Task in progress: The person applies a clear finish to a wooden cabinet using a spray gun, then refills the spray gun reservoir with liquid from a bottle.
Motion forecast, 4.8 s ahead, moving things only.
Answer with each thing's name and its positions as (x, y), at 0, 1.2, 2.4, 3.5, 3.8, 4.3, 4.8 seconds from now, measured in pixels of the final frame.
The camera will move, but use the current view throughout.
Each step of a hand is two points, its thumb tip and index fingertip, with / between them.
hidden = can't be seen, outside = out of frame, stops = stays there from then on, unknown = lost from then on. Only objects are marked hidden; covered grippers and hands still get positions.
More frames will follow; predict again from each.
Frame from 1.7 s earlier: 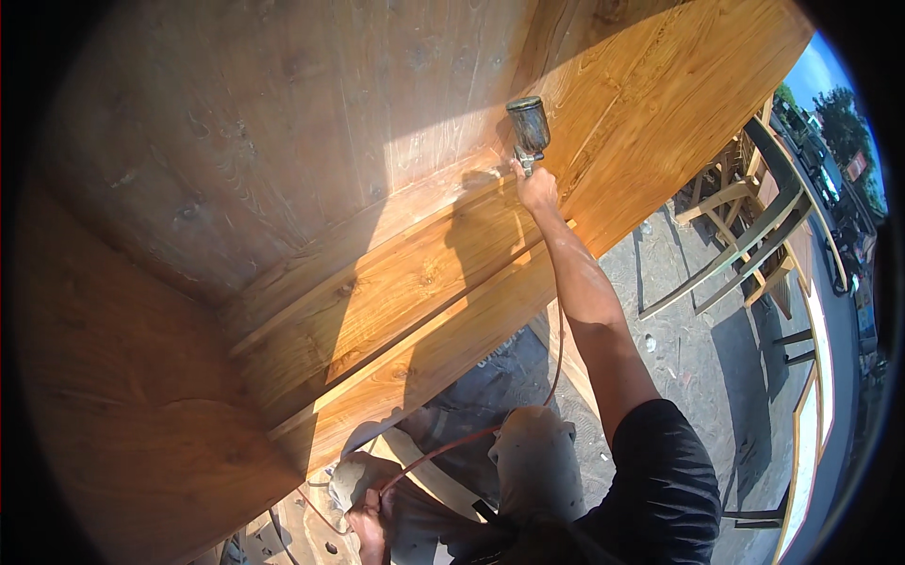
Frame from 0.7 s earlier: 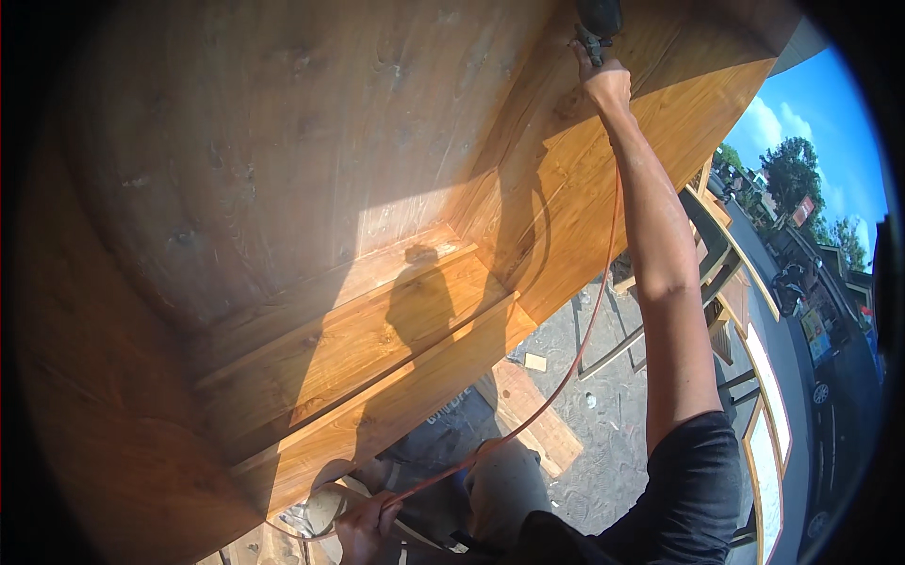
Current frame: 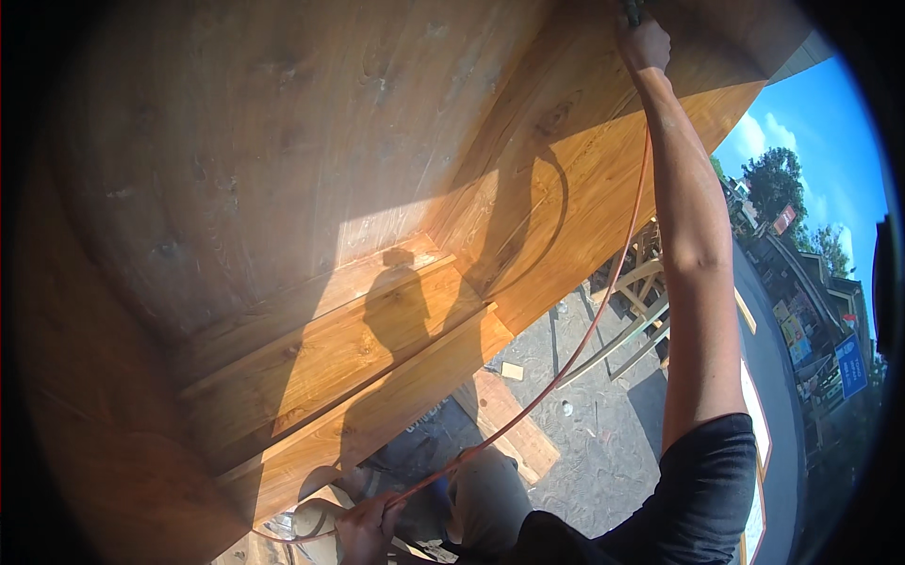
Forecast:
metal spray gun with reservoir cup: (632, 10) (535, 367) hidden hidden hidden hidden hidden
red air hose: (544, 394) (465, 550) hidden hidden hidden (39, 248) hidden
left hand: (386, 499)/(382, 507) outside unknown
right hand: (622, 10)/(632, 21) (519, 415)/(509, 411) unknown

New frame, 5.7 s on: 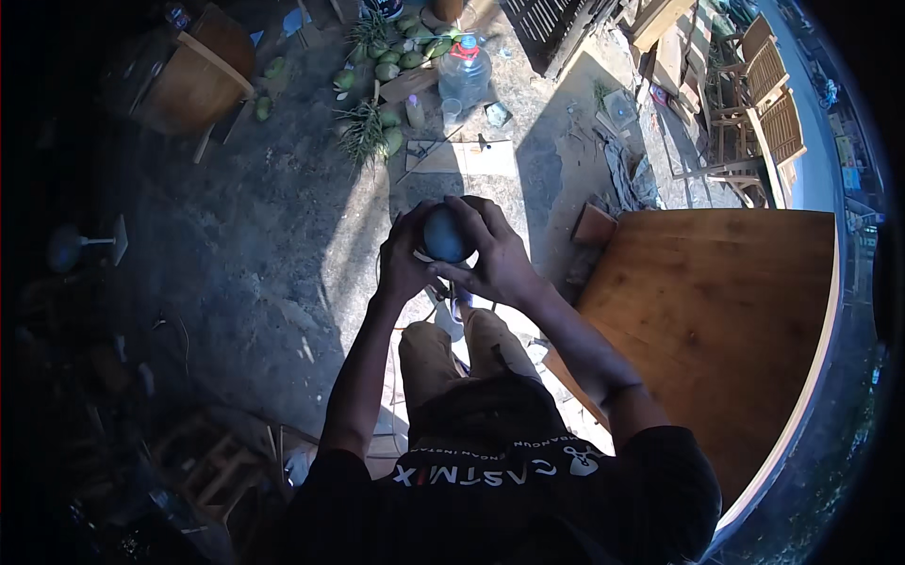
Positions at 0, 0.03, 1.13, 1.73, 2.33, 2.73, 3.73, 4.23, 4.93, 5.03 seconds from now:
metal spray gun with reservoir cup: (447, 251) (441, 237) (417, 139) (416, 140) (416, 143) (419, 149) (421, 150) (423, 146) (429, 149) (431, 149)
red air hose: hidden hidden (446, 241) (454, 228) (446, 225) (447, 231) (457, 238) (463, 246) (465, 252) (465, 253)
round dark reservoir lid: (447, 233) (444, 222) (452, 162) stops
clear plastic cup: (451, 110) (451, 110) (451, 110) (446, 111) (434, 130) (432, 140) (428, 138) (453, 124) (455, 114) (458, 115)
left hand: (449, 261)/(427, 208) (452, 247)/(432, 195) (424, 166)/(407, 146) (424, 163)/(410, 150) (436, 155)/(421, 136) (444, 160)/(431, 137) (440, 165)/(430, 147) (433, 159)/(426, 150) (438, 162)/(426, 153) (440, 162)/(429, 152)
right hand: (439, 274)/(457, 205) (435, 255)/(452, 189) (447, 170)/(454, 152) (443, 121)/(457, 108) (461, 142)/(450, 116) (464, 148)/(449, 125) (453, 148)/(433, 131) (451, 132)/(464, 122) (451, 125)/(465, 114) (458, 127)/(470, 119)

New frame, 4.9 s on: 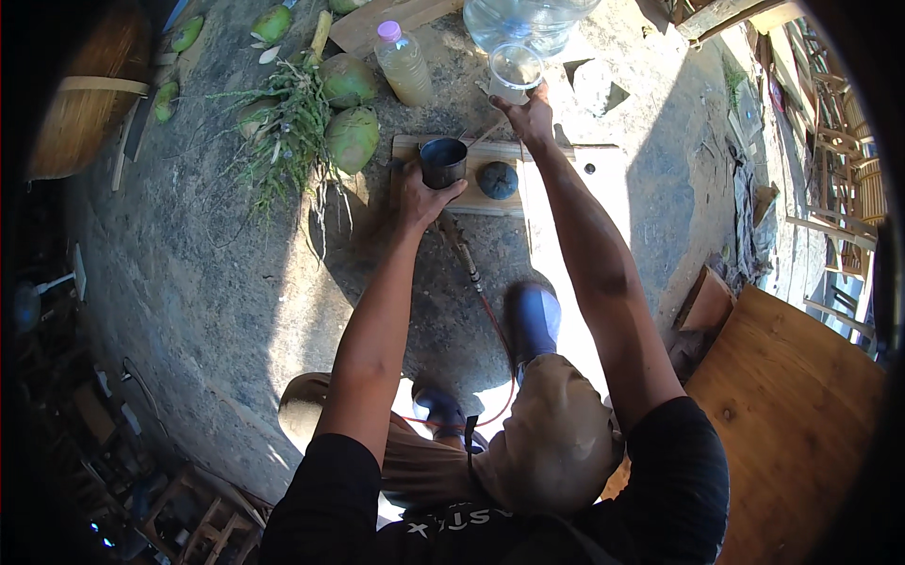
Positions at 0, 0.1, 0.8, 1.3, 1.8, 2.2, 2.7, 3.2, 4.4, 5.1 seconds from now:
metal spray gun with reservoir cup: (444, 177) (448, 176) (445, 195) stops
small white bottle: (585, 172) (585, 172) (563, 167) (491, 159) (469, 148) (466, 144) (468, 140) stops
small black bottle cap: (590, 168) (590, 168) (573, 159) (471, 152) (435, 157) (428, 161) (430, 160) stops
left hand: (463, 183)/(437, 158) (469, 185)/(444, 157) (440, 171)/(387, 141) (478, 157)/(480, 134) (446, 165)/(440, 145) (449, 163)/(431, 133) (451, 163)/(433, 133) (450, 162)/(433, 133) stops
right hand: (494, 98)/(527, 76) (509, 103)/(538, 86) (551, 169)/(567, 159) (485, 170)/(492, 141) (486, 158)/(476, 127) (489, 153)/(471, 124) (494, 147)/(470, 119) stops

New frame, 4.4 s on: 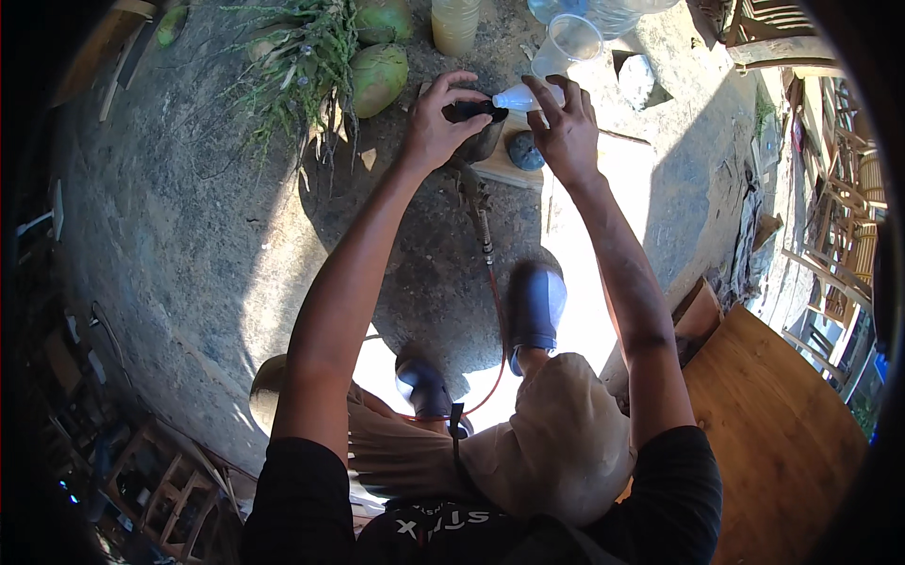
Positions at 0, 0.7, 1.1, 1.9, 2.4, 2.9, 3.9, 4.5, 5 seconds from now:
metal spray gun with reservoir cup: (475, 154) (475, 154) (475, 154) (475, 154) (475, 154) (465, 133) (466, 195) (495, 205) (499, 190)
red air hose: (503, 357) (503, 357) (503, 357) (503, 357) (503, 357) (504, 340) (469, 358) (465, 369) (470, 372)
small white bottle: (520, 99) (510, 98) (511, 99) (529, 107) (563, 115) (603, 159) (611, 161) stops
small black bottle cap: (479, 107) (468, 109) (467, 107) (506, 103) (552, 99) (618, 158) stops
thin wooden stirring stick: (546, 156) (546, 156) (546, 156) (546, 156) (546, 156) (546, 156) (640, 197) (569, 218) (583, 176)
left hand: (489, 119)/(475, 78) (488, 117)/(472, 79) (485, 117)/(471, 77) (474, 106)/(505, 70) (538, 117)/(544, 67) (491, 147)/(453, 115) (488, 216)/(448, 123) (503, 219)/(479, 129) (510, 205)/(482, 118)
right hand: (537, 112)/(526, 77) (537, 109)/(520, 75) (534, 113)/(524, 77) (523, 125)/(522, 90) (532, 131)/(546, 96) (585, 161)/(602, 153) (756, 293)/(751, 272) (686, 245)/(656, 215) (707, 239)/(686, 213)

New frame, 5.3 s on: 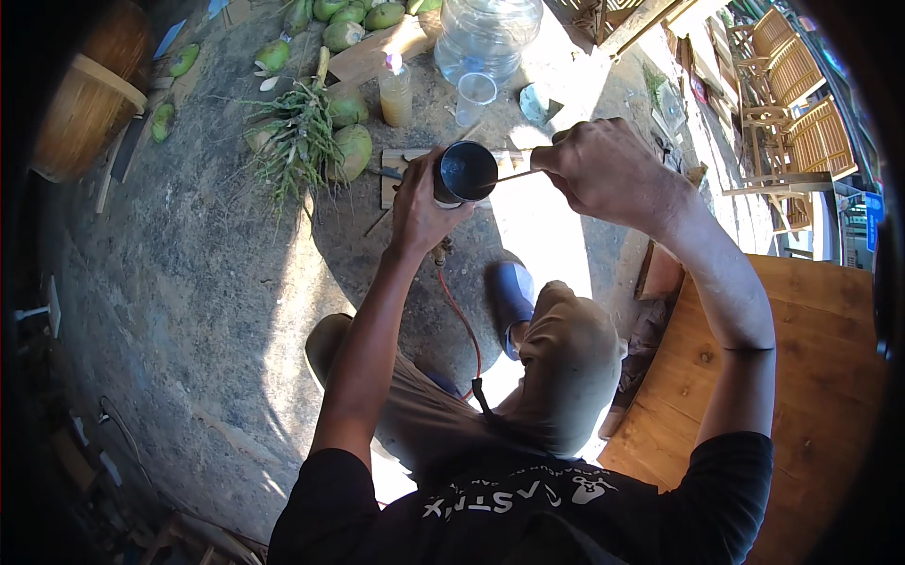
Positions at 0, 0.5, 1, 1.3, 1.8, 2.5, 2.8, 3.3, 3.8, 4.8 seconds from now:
metal spray gun with reservoir cup: (461, 185) (448, 176) (384, 178) (365, 227) (270, 390) hidden hidden outside outside (758, 548)
red air hose: (472, 338) (473, 336) (490, 315) (465, 315) (288, 535) hidden outside outside outside hidden
round dark reservoir lid: (475, 169) (475, 169) (475, 169) (461, 174) (359, 223) hidden hidden hidden hidden hidden
left hand: (471, 199)/(439, 147) (460, 190)/(429, 141) (416, 185)/(382, 148) (403, 236)/(327, 194) (332, 355)/(207, 361) unknown
right hand: (570, 161)/(558, 156) (587, 207)/(580, 199) (520, 220)/(529, 214) (456, 203)/(458, 169) (424, 193)/(404, 171) unknown

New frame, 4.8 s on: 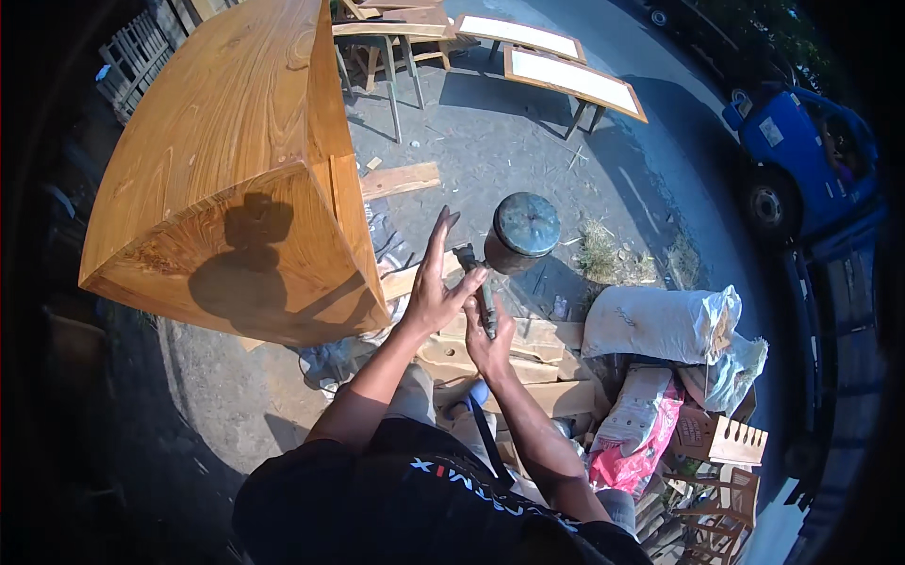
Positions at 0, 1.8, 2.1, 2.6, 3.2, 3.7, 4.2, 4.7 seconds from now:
metal spray gun with reservoir cup: (505, 254) (305, 58) (281, 42) (273, 60) (294, 128) (300, 148) (274, 95) (255, 42)
red air hose: hidden (409, 193) (384, 162) (390, 166) (397, 188) (394, 194) (387, 167) (378, 147)
round dark reservoir lid: (527, 223) (312, 29) (304, 52) (295, 85) (289, 117) (295, 140) (260, 83) hidden
left hand: (482, 271)/(449, 214) (462, 270)/(463, 271) (424, 206)/(428, 207) (426, 228)/(424, 226) (401, 248)/(396, 247) (389, 250)/(385, 251) (387, 236)/(383, 236) (388, 216)/(381, 215)
right hand: (466, 300)/(476, 293) (306, 83)/(308, 85) (275, 59)/(280, 62) (273, 78)/(280, 83) (297, 144)/(306, 145) (305, 162)/(314, 161) (279, 111)/(288, 109) (254, 60)/(259, 53)

